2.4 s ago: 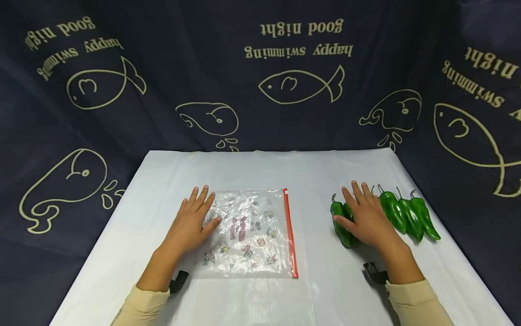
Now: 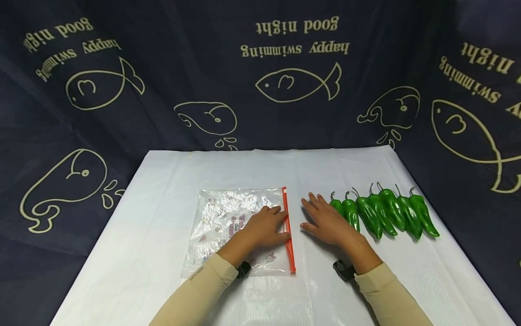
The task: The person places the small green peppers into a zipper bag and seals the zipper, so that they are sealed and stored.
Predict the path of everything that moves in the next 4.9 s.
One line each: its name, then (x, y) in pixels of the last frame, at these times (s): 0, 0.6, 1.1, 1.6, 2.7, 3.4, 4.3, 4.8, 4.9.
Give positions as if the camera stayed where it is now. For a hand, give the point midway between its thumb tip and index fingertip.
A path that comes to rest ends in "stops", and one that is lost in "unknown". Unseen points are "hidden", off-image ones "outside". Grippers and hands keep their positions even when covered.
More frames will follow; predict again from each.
left hand: (290, 224) (284, 225) (283, 229) (280, 222) (258, 210) (261, 219) (256, 210) (262, 215) (262, 214)
right hand: (303, 214) (290, 221) (289, 225) (289, 224) (289, 225) (288, 225) (288, 224) (295, 218) (300, 214)

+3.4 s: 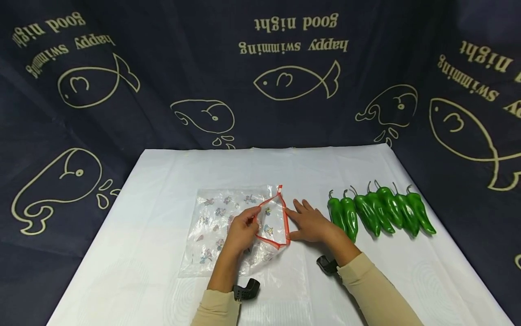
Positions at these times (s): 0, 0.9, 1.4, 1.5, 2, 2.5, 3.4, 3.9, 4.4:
green pepper: (336, 216) (336, 216) (336, 216) (336, 216) (336, 216) (336, 220) (331, 218) (326, 215) (321, 210)
right hand: (287, 224) (287, 223) (294, 217) (298, 213) (327, 206) (334, 208) (328, 210) (326, 206) (322, 202)

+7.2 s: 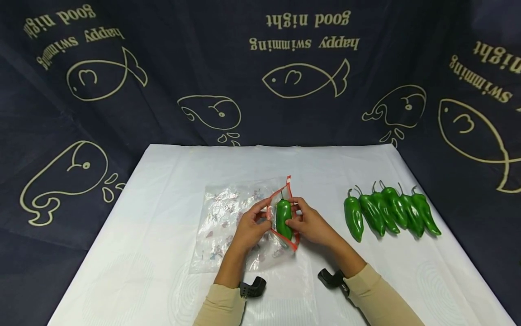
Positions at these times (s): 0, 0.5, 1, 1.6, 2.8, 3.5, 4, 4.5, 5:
green pepper: (354, 217) (354, 217) (354, 217) hidden (354, 218) (353, 217) (350, 216) (349, 215) (344, 213)
right hand: (287, 213) (287, 213) (299, 211) (334, 201) (357, 207) (355, 207) (351, 206) (349, 205) (348, 203)

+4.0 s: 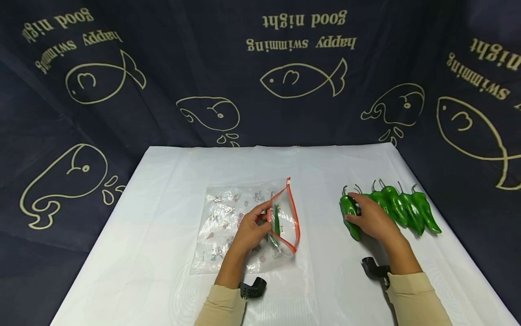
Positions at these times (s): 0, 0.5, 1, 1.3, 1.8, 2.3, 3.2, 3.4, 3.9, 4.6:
green pepper: (350, 216) (348, 215) (344, 212) (337, 209) (326, 207) (312, 207) (293, 218) (290, 221) (285, 223) (281, 224)
right hand: (351, 206) (349, 204) (347, 202) (342, 201) (329, 198) (315, 199) (296, 210) (293, 212) (288, 214) (288, 214)

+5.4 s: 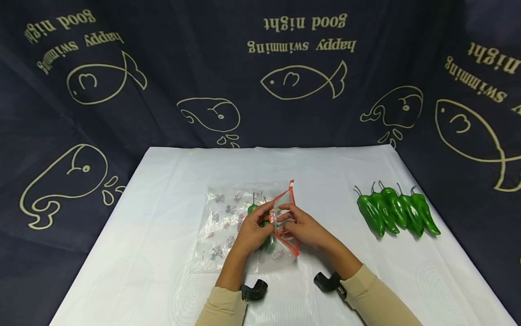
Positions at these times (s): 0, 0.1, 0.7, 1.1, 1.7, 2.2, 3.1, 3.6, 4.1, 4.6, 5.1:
green pepper: (371, 216) (371, 216) (371, 216) (371, 216) (371, 216) (368, 215) (365, 220) (363, 220) (353, 214) (334, 207) (311, 208)
right hand: (281, 218) (282, 218) (313, 207) (339, 199) (370, 198) (368, 203) (364, 209) (361, 209) (353, 201) (335, 195) (313, 196)

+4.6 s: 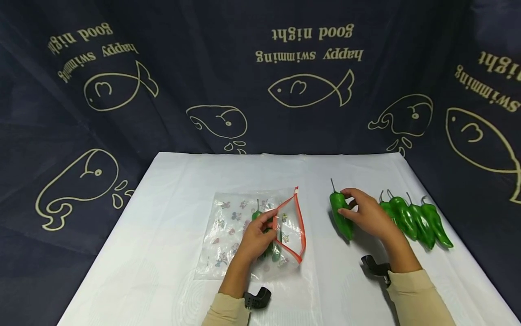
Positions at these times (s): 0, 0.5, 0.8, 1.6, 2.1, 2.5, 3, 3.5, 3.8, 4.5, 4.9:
green pepper: (341, 216) (317, 216) (307, 216) (294, 229) (289, 231) (287, 232) (281, 234) stops
right hand: (342, 203) (319, 203) (309, 205) (298, 220) (298, 220) (295, 224) (291, 223) (293, 219) (303, 214) (346, 204) (372, 201)

